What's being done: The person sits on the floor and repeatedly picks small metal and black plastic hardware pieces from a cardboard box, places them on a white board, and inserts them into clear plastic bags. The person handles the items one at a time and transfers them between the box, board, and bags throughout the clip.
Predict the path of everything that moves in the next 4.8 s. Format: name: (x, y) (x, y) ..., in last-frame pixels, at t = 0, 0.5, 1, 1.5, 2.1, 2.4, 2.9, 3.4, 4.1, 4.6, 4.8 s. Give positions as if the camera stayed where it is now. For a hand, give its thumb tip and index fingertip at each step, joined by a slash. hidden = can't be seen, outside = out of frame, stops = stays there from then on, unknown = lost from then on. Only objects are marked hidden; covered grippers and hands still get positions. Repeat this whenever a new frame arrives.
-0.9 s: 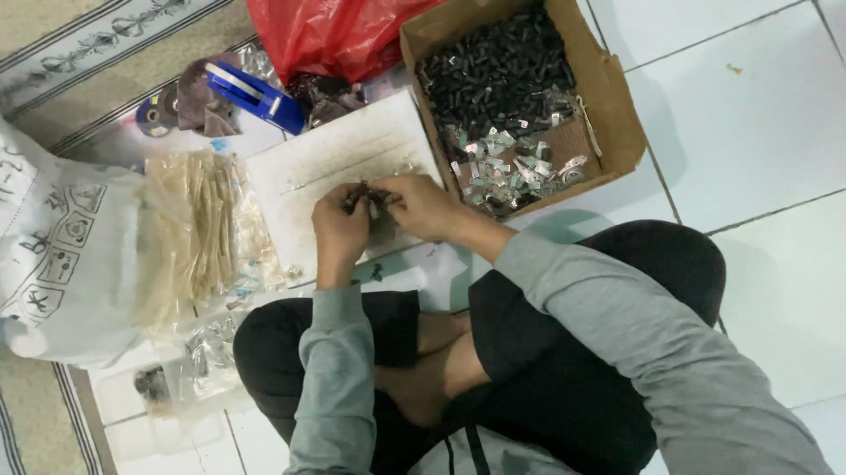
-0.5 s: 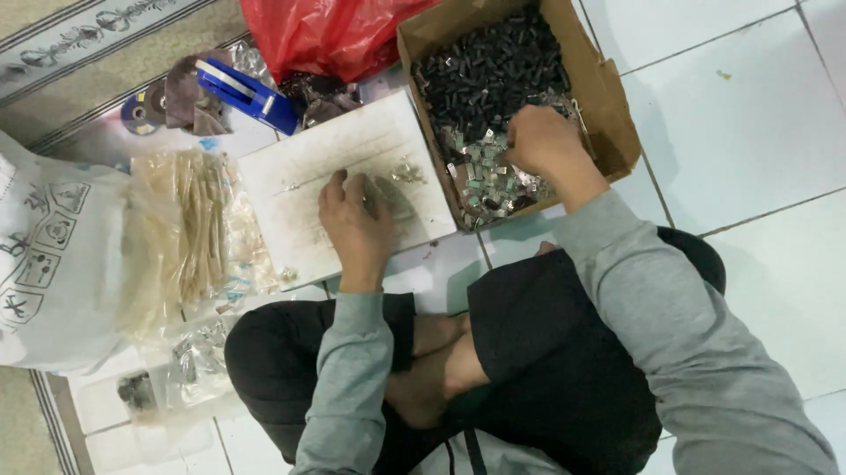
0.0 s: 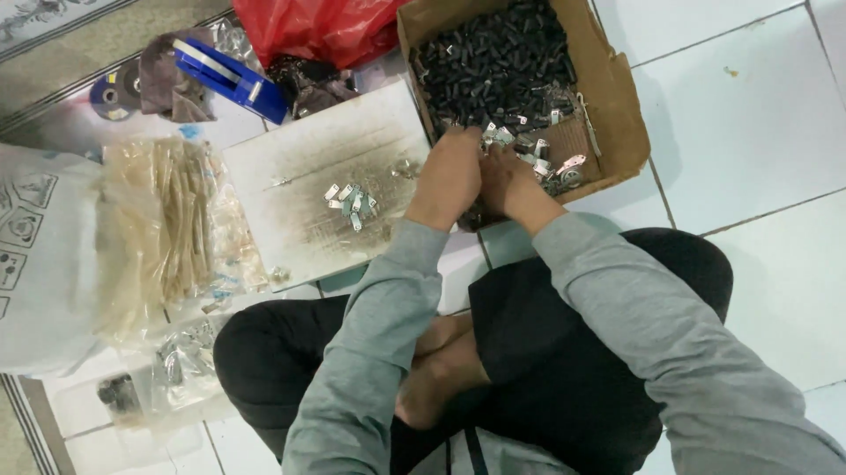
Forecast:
few small silver metal plates: hidden hidden hidden hidden hidden (506, 167) (502, 166) (499, 149) (413, 167) (365, 190) (365, 191)
left hand: (469, 151)/(476, 141) (476, 157)/(482, 152) (492, 163)/(491, 171) (494, 170)/(493, 171) (503, 165)/(500, 163) (502, 162)/(498, 157) (493, 160)/(494, 155) (491, 144)/(490, 140) (403, 178)/(404, 169) (336, 221)/(307, 190) (363, 217)/(330, 188)
right hand: (475, 184)/(475, 164) (501, 170)/(499, 166) (513, 176)/(508, 163) (516, 170)/(511, 147) (516, 166)/(505, 154) (521, 163)/(508, 154) (511, 170)/(511, 166) (531, 119)/(526, 112) (423, 162)/(418, 137) (384, 179)/(355, 158) (382, 194)/(365, 176)

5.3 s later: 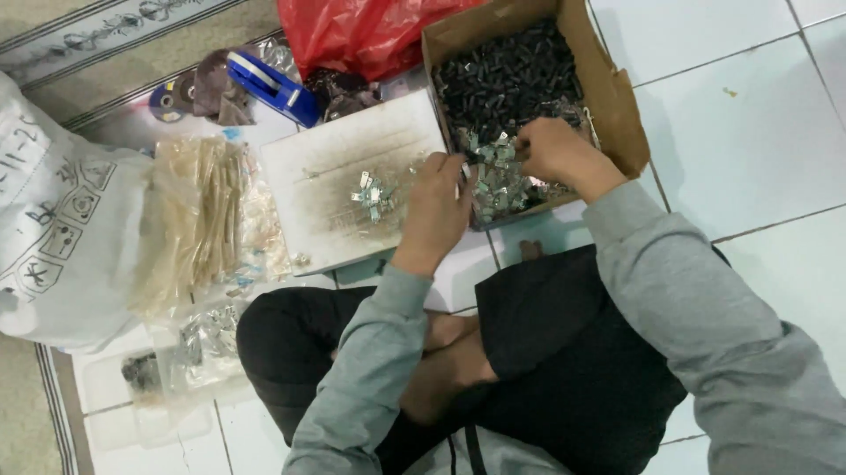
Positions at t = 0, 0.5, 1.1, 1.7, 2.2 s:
left hand: (471, 177)/(466, 160) (491, 176)/(494, 178) (499, 175)/(502, 184) (502, 166)/(514, 167) (517, 180)/(525, 175)
right hand: (527, 163)/(518, 151) (523, 180)/(521, 178) (528, 185)/(518, 178) (537, 182)/(534, 170) (555, 179)/(546, 171)

